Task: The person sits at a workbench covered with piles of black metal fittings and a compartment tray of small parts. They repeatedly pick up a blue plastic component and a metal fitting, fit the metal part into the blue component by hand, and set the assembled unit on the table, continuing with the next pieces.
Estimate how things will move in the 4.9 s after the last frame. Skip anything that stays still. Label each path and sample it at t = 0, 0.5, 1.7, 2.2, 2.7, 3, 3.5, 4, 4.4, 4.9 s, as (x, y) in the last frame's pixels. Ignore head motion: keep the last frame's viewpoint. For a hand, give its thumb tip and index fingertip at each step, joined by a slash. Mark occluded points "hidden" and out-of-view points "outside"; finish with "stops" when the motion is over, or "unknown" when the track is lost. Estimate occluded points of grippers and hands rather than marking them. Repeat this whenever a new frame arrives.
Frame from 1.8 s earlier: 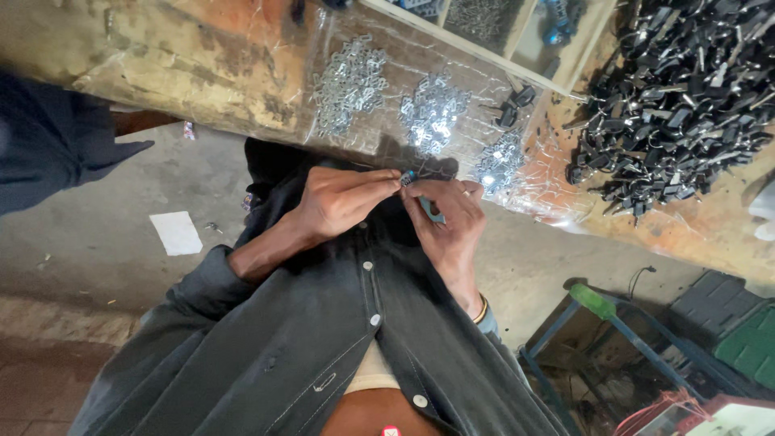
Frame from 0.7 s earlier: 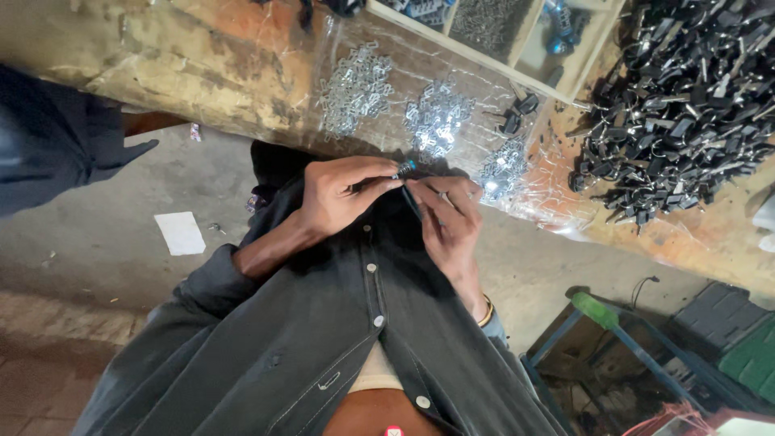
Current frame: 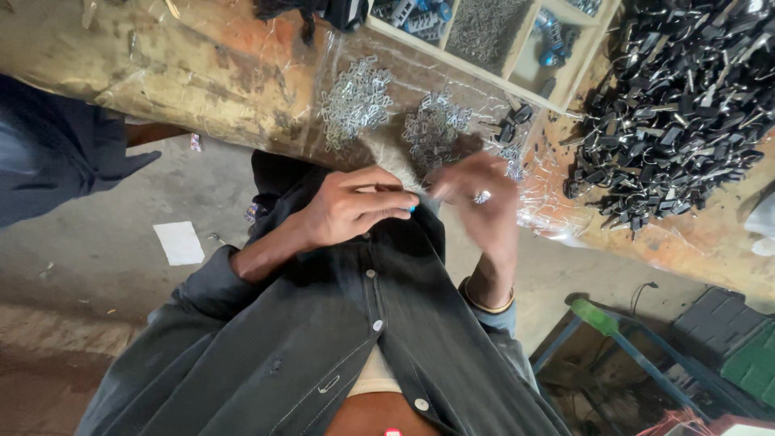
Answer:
blue-capped metal lock cylinder: (411, 207) (403, 182) hidden hidden hidden hidden hidden hidden hidden hidden
black-headed keys on a ring: (513, 122) (565, 135) hidden hidden hidden hidden hidden hidden hidden hidden
black-headed keys on a ring: hidden hidden hidden hidden (547, 170) (518, 109) (508, 113) stops
left hand: (404, 217)/(413, 198) (402, 186)/(406, 169) (379, 230)/(375, 202) (423, 166)/(428, 151) (542, 64)/(541, 60) (547, 84)/(556, 56) (568, 65)/(577, 59) (571, 59)/(580, 55) outside (479, 5)/outside
right hand: (434, 181)/(435, 172) (532, 148)/(543, 148) (557, 175)/(533, 174) (577, 121)/(591, 110) (536, 163)/(557, 158) (503, 125)/(522, 112) (600, 88)/(613, 86) (642, 8)/(659, 3) (483, 13)/outside outside

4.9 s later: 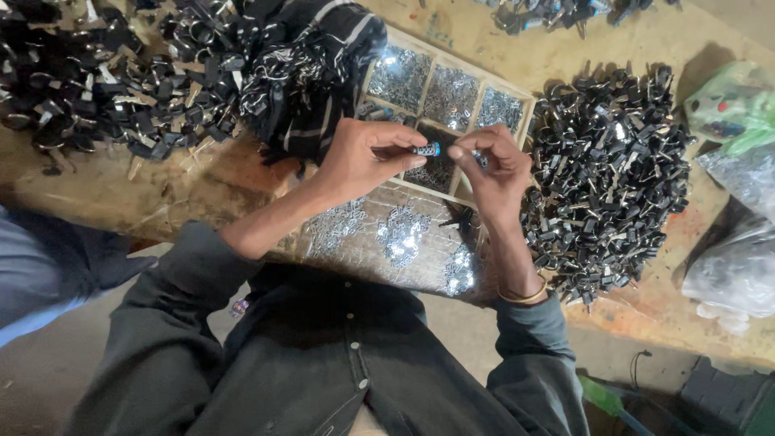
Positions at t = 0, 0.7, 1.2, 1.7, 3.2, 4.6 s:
right hand: (444, 147)/(450, 135) (447, 159)/(445, 141) (450, 149)/(452, 142) (434, 154)/(435, 148) (442, 163)/(441, 151) (442, 154)/(439, 145)

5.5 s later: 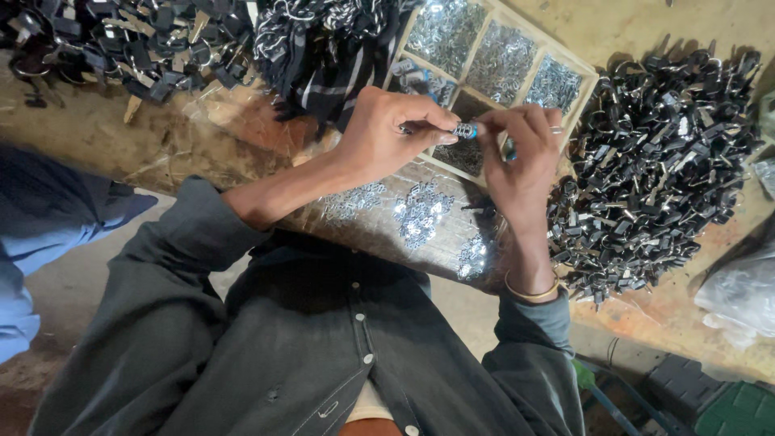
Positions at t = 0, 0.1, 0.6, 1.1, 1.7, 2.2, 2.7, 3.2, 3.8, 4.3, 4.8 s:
blue-capped metal lock cylinder: (466, 130) (465, 129) (464, 131) (461, 132) (464, 139) (375, 182) (337, 242) (352, 253) (361, 250) (363, 251) (338, 245)
left hand: (450, 136)/(451, 121) (450, 136)/(453, 123) (447, 138)/(453, 125) (451, 141)/(452, 128) (451, 141)/(453, 126) (363, 190)/(357, 176) (328, 252)/(325, 232) (345, 261)/(342, 246) (355, 260)/(351, 246) (348, 262)/(349, 252) (330, 254)/(324, 243)
right hand: (479, 128)/(485, 121) (484, 121)/(494, 122) (480, 131)/(484, 125) (481, 129)/(484, 123) (487, 218)/(494, 209) (362, 243)/(391, 209) (360, 270)/(387, 235) (381, 261)/(382, 254) (376, 270)/(379, 264) (368, 262)/(374, 254) (357, 266)/(376, 235)

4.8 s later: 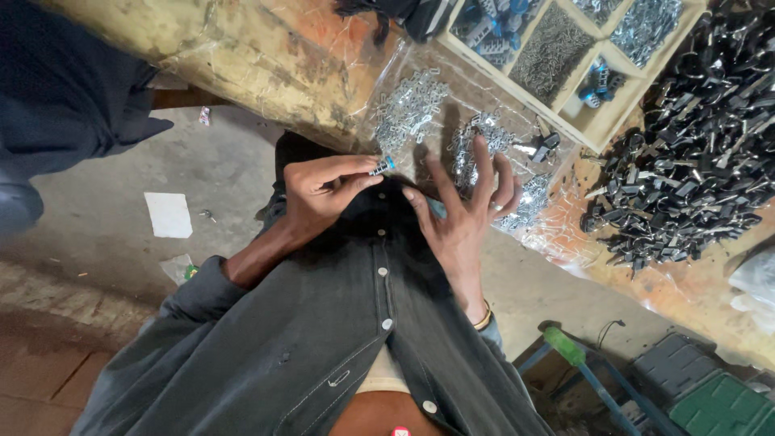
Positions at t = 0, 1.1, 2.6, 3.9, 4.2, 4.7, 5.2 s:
blue-capped metal lock cylinder: (383, 167) (427, 188) (426, 189) (410, 177) (411, 178) (424, 188) (429, 188)
left hand: (373, 176)/(368, 163) (417, 197)/(417, 181) (413, 197)/(415, 184) (394, 186)/(397, 171) (397, 188)/(398, 173) (411, 196)/(412, 181) (407, 197)/(415, 185)
right hand: (402, 190)/(429, 156) (449, 200)/(455, 197) (464, 221)/(470, 219) (423, 206)/(447, 183) (423, 209)/(449, 187) (461, 204)/(465, 194) (429, 201)/(448, 190)

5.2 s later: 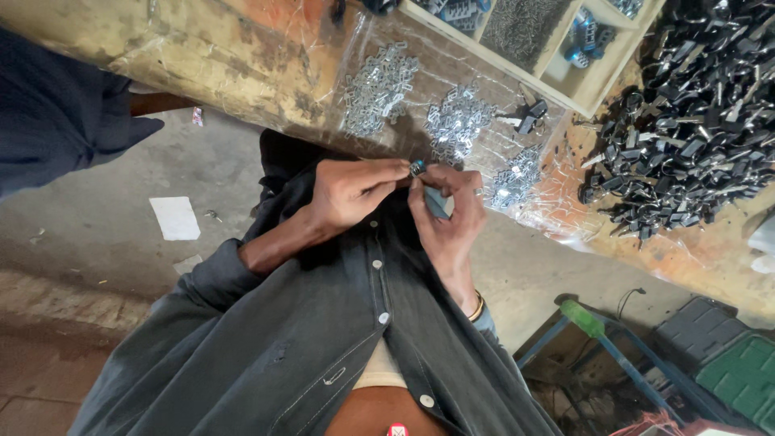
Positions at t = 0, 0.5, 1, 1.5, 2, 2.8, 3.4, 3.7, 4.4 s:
blue-capped metal lock cylinder: (415, 168) (426, 181) (424, 187) (412, 175) (415, 175) (413, 174) (413, 170) (414, 175) (416, 184)
black-headed keys on a ring: (529, 116) (529, 116) (529, 116) (529, 116) (529, 116) (529, 116) (529, 116) (529, 116) (564, 183)
left hand: (394, 179)/(401, 167) (406, 190)/(411, 179) (412, 197)/(413, 183) (397, 185)/(399, 170) (402, 185)/(403, 170) (401, 186)/(401, 169) (400, 183)/(400, 167) (396, 186)/(400, 178) (411, 189)/(414, 171)
right hand: (416, 182)/(434, 168) (427, 198)/(450, 188) (475, 191)/(494, 183) (455, 205)/(495, 184) (441, 203)/(447, 197) (452, 199)/(477, 186) (419, 186)/(443, 174) (409, 194)/(433, 169) (536, 176)/(556, 167)

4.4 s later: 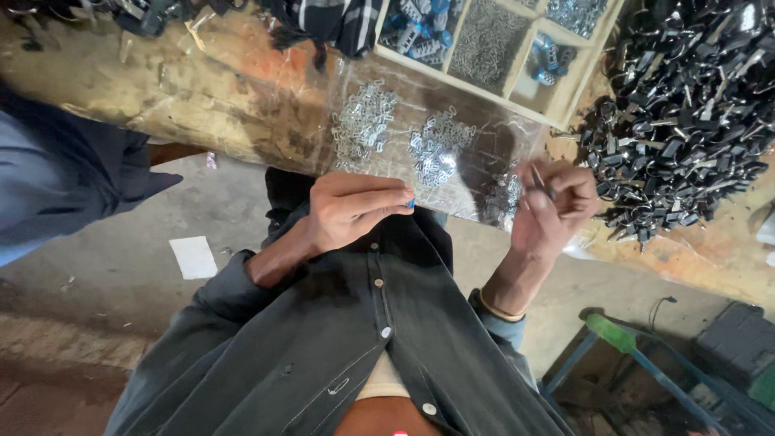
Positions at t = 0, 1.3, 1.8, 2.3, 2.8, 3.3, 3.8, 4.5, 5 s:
blue-capped metal lock cylinder: (408, 203) (392, 226) (389, 224) (385, 219) (386, 222) (387, 223) (388, 232) hidden hidden
black-headed keys on a ring: (547, 190) (415, 231) (412, 229) (407, 233) (404, 239) (405, 239) (404, 239) hidden hidden
left hand: (405, 209)/(405, 191) (383, 225)/(386, 216) (379, 222)/(378, 213) (367, 211)/(382, 203) (371, 221)/(381, 206) (372, 224)/(381, 207) (379, 228)/(382, 218) (403, 258)/(417, 239) (530, 96)/(533, 86)
right hand: (520, 186)/(538, 176) (422, 245)/(416, 231) (414, 243)/(411, 231) (398, 236)/(407, 232) (397, 239)/(408, 233) (399, 240)/(408, 234) (396, 242)/(400, 241) (614, 151)/(625, 137) (628, 166)/(646, 173)

